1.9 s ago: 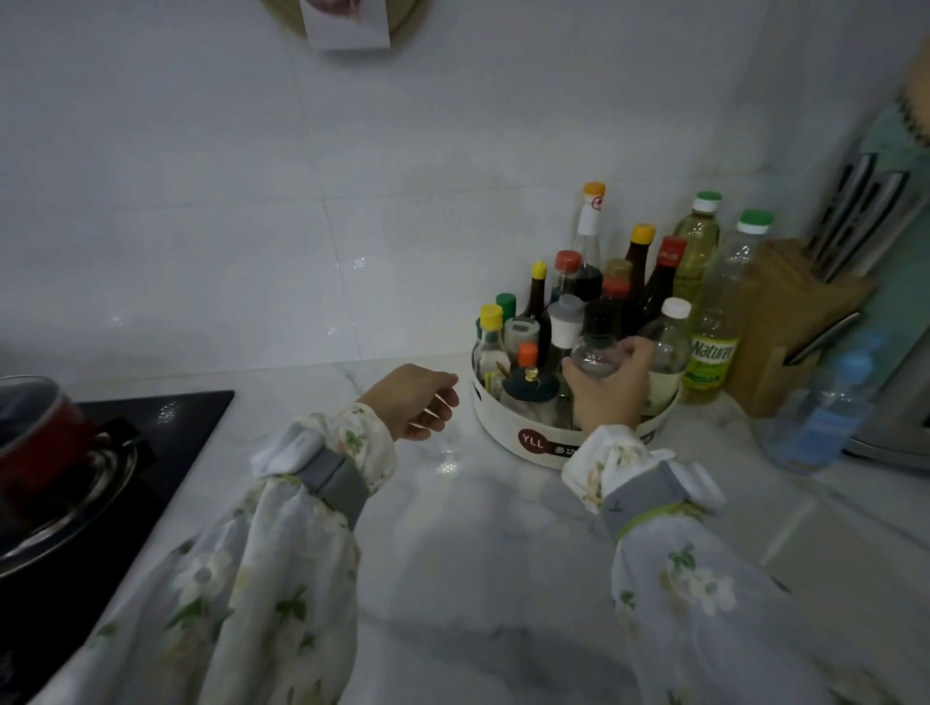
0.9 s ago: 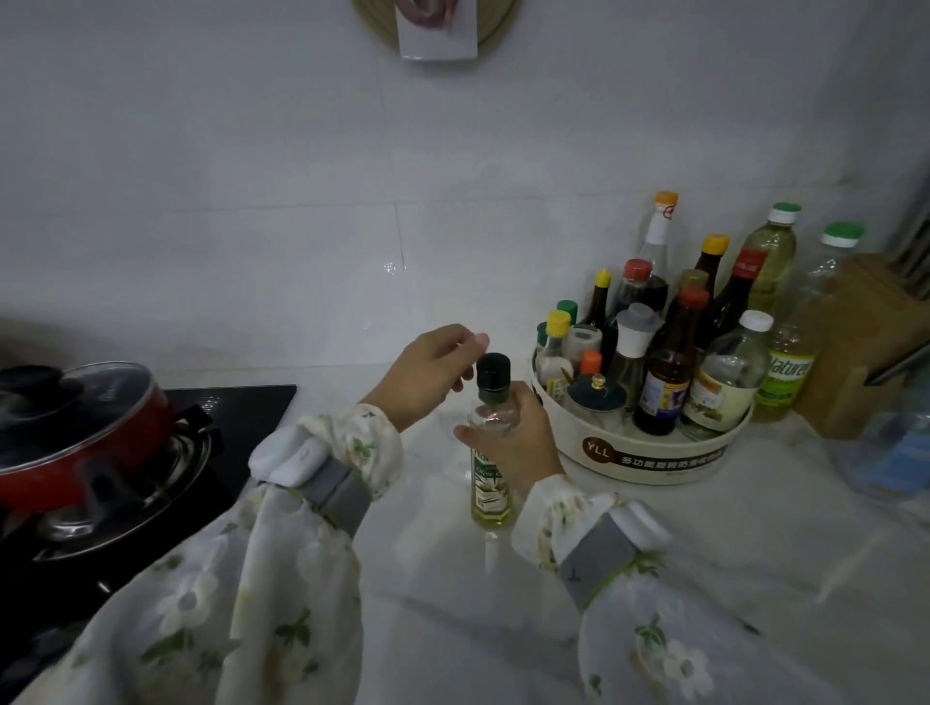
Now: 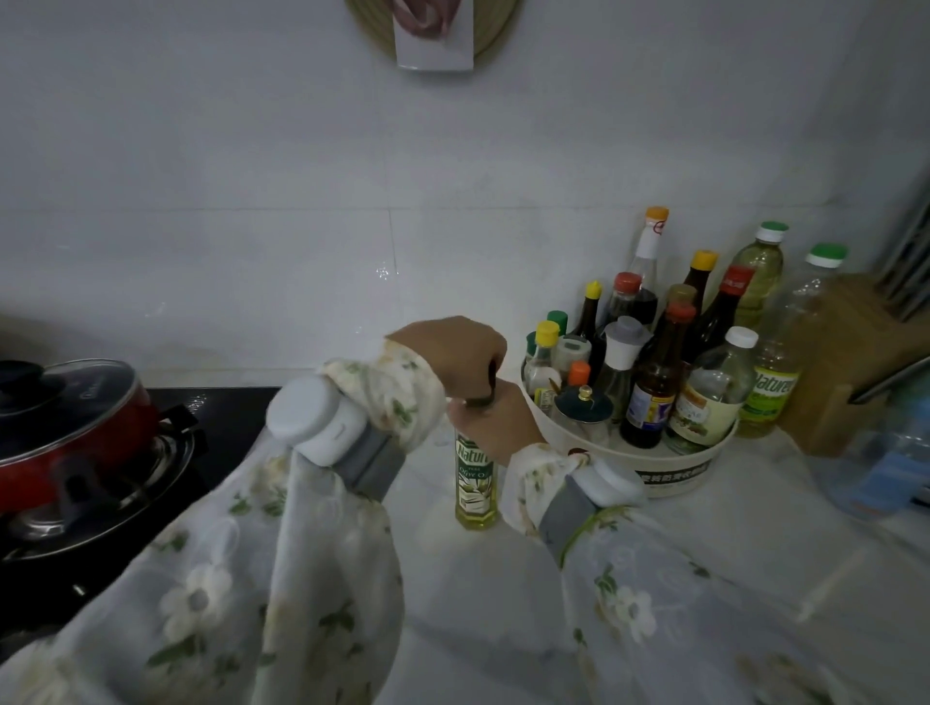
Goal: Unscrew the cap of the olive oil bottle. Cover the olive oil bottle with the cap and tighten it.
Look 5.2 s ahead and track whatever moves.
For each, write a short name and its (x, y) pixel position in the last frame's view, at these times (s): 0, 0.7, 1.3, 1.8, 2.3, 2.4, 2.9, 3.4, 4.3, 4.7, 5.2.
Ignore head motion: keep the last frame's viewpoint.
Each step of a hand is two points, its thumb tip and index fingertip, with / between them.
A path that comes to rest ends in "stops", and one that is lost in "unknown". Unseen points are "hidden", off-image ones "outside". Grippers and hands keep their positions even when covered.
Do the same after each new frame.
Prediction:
dark green bottle cap: hidden (482, 388) (485, 363) (487, 363) (489, 363) (489, 364) (489, 365) (490, 366) (453, 373) (437, 375) (403, 400)
left hand: (486, 373)/(482, 366) (505, 358)/(472, 365) (513, 367)/(477, 359) (484, 339)/(464, 372) (505, 366)/(471, 371) (511, 354)/(457, 372) (508, 356)/(475, 361) (510, 379)/(492, 364) (473, 337)/(449, 356) (441, 362)/(444, 377) (408, 390)/(414, 390)
right hand: (454, 406)/(469, 416) (452, 401)/(465, 413) (452, 402)/(463, 407) (456, 407)/(479, 424) (452, 401)/(457, 407) (455, 402)/(464, 412) (455, 408)/(477, 421) (456, 404)/(468, 416) (451, 406)/(462, 406) (459, 409)/(473, 389) (470, 418)/(472, 401)

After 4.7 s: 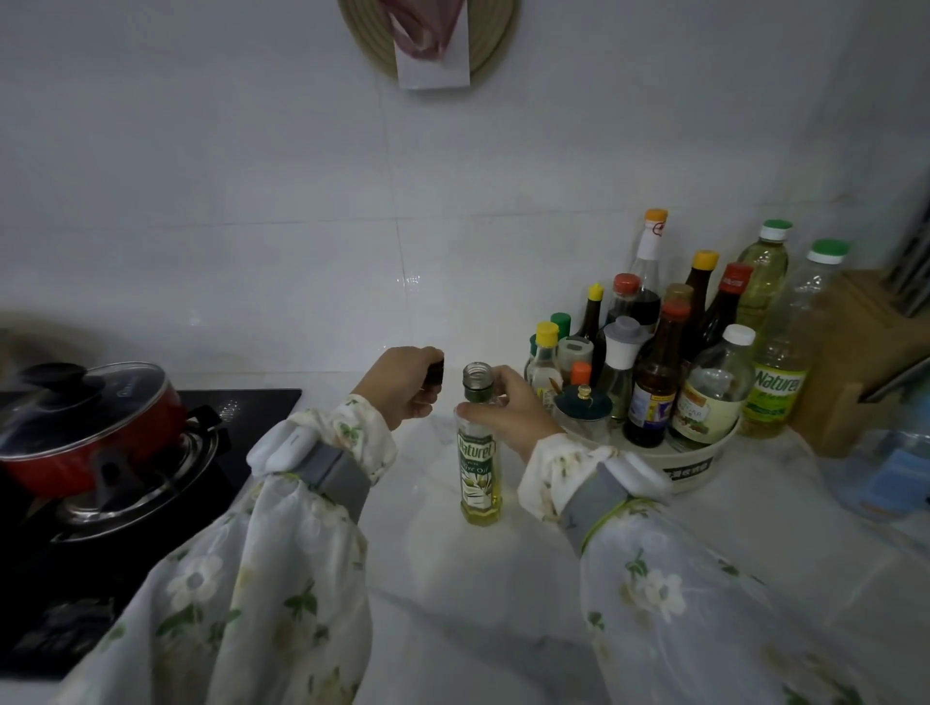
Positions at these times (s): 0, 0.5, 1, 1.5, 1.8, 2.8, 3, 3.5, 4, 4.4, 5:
dark green bottle cap: (434, 372) (404, 396) (461, 352) hidden hidden hidden hidden hidden hidden (472, 368) (476, 372)
left hand: (439, 359)/(441, 373) (409, 387)/(415, 387) (465, 348)/(473, 337) (507, 365)/(468, 367) (487, 355)/(479, 364) (498, 359)/(471, 359) (493, 352)/(472, 362) (504, 350)/(468, 356) (479, 348)/(470, 367) (488, 354)/(472, 359) (490, 365)/(469, 364)

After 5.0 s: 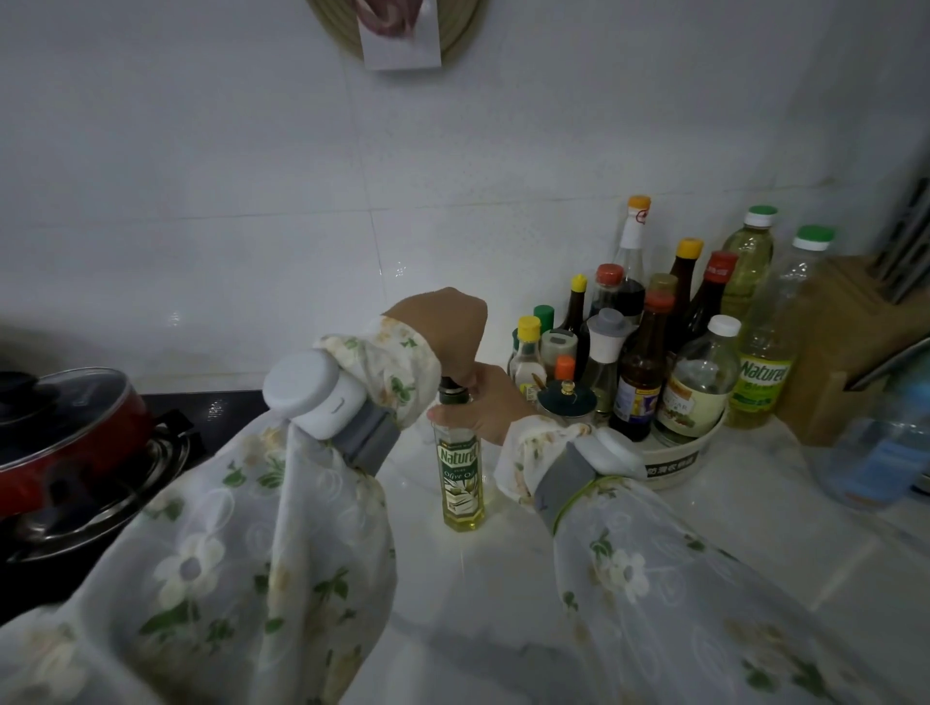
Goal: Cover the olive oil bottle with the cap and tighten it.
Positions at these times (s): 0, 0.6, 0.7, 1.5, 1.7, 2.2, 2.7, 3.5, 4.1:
left hand: (466, 366)/(443, 366) (478, 360)/(441, 362) (467, 368)/(442, 363) (464, 365)/(450, 363) (457, 367)/(457, 362) (483, 342)/(427, 369) (474, 374)/(459, 376) (487, 355)/(444, 368) (496, 343)/(436, 377)

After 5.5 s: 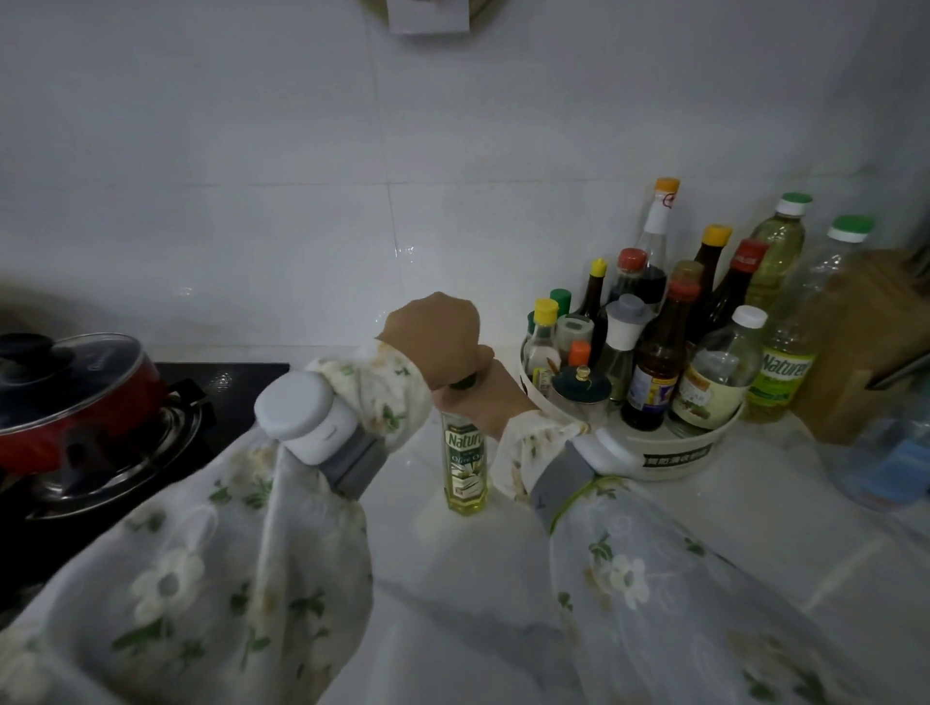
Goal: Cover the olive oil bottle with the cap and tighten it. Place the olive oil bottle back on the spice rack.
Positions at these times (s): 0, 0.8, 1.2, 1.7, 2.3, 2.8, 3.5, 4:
small glass olive oil bottle: (465, 445) (464, 448) (465, 447) (464, 448) (465, 447) (465, 447) (467, 443) (672, 342)
dark green bottle cap: hidden (462, 371) (468, 361) (474, 351) (473, 353) (473, 353) (466, 354) (734, 240)
left hand: (486, 339)/(442, 354) (483, 350)/(441, 353) (488, 353)/(451, 352) (485, 361)/(474, 352) (479, 363)/(475, 355) (476, 364)/(473, 355) (455, 311)/(456, 337) (497, 432)/(484, 453)
right hand: (429, 394)/(439, 391) (436, 397)/(431, 393) (432, 397)/(435, 393) (433, 398)/(431, 396) (433, 400)/(433, 399) (432, 399)/(429, 392) (442, 454)/(463, 421) (629, 347)/(666, 322)

